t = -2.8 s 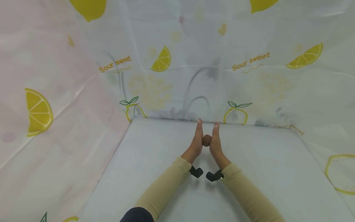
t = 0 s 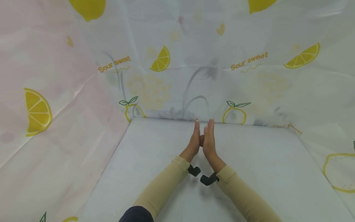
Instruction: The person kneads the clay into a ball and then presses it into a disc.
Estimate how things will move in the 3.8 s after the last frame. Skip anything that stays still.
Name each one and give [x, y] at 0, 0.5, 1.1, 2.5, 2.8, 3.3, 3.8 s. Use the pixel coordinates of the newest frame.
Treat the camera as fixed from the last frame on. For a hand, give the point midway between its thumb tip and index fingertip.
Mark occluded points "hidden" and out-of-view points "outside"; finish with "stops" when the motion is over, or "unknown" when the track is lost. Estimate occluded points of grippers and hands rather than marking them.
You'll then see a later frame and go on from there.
brown clay ball: [202, 141] [204, 138] [206, 139] [208, 136] [207, 137] [203, 141] [205, 139]
right hand: [207, 124] [213, 118] [214, 125] [218, 115] [218, 118] [209, 126] [209, 119]

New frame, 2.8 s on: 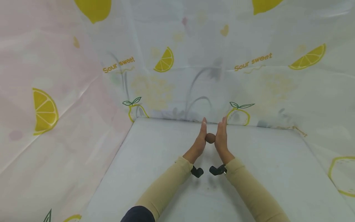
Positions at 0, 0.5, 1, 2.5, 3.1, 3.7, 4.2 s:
right hand: [221, 119] [212, 127] [212, 120] [211, 127] [211, 121] [217, 117] [214, 126]

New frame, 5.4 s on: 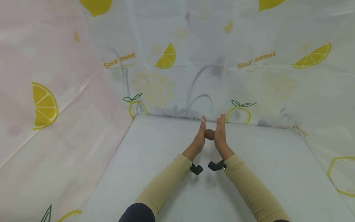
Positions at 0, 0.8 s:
right hand: [219, 116] [209, 124]

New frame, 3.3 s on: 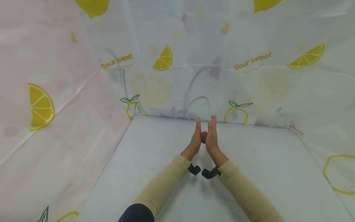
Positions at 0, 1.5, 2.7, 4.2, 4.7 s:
right hand: [210, 118] [206, 125] [214, 122] [215, 125] [209, 128]

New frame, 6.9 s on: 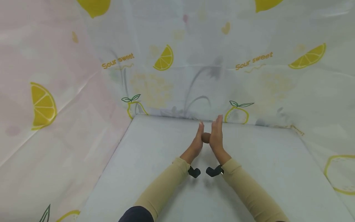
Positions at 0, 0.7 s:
left hand: [199, 123] [197, 114]
right hand: [215, 118] [215, 126]

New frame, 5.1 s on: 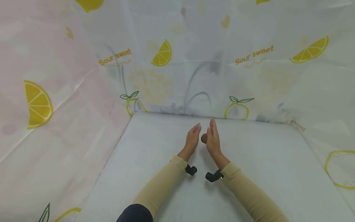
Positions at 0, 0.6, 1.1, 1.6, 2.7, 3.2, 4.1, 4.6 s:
brown clay ball: [205, 139] [209, 140] [214, 143] hidden hidden hidden hidden hidden
left hand: [197, 124] [198, 128] [195, 128] [192, 130] [197, 135] [194, 135] [185, 134] [181, 133]
right hand: [208, 124] [213, 126] [216, 129] [214, 132] [206, 136] stops

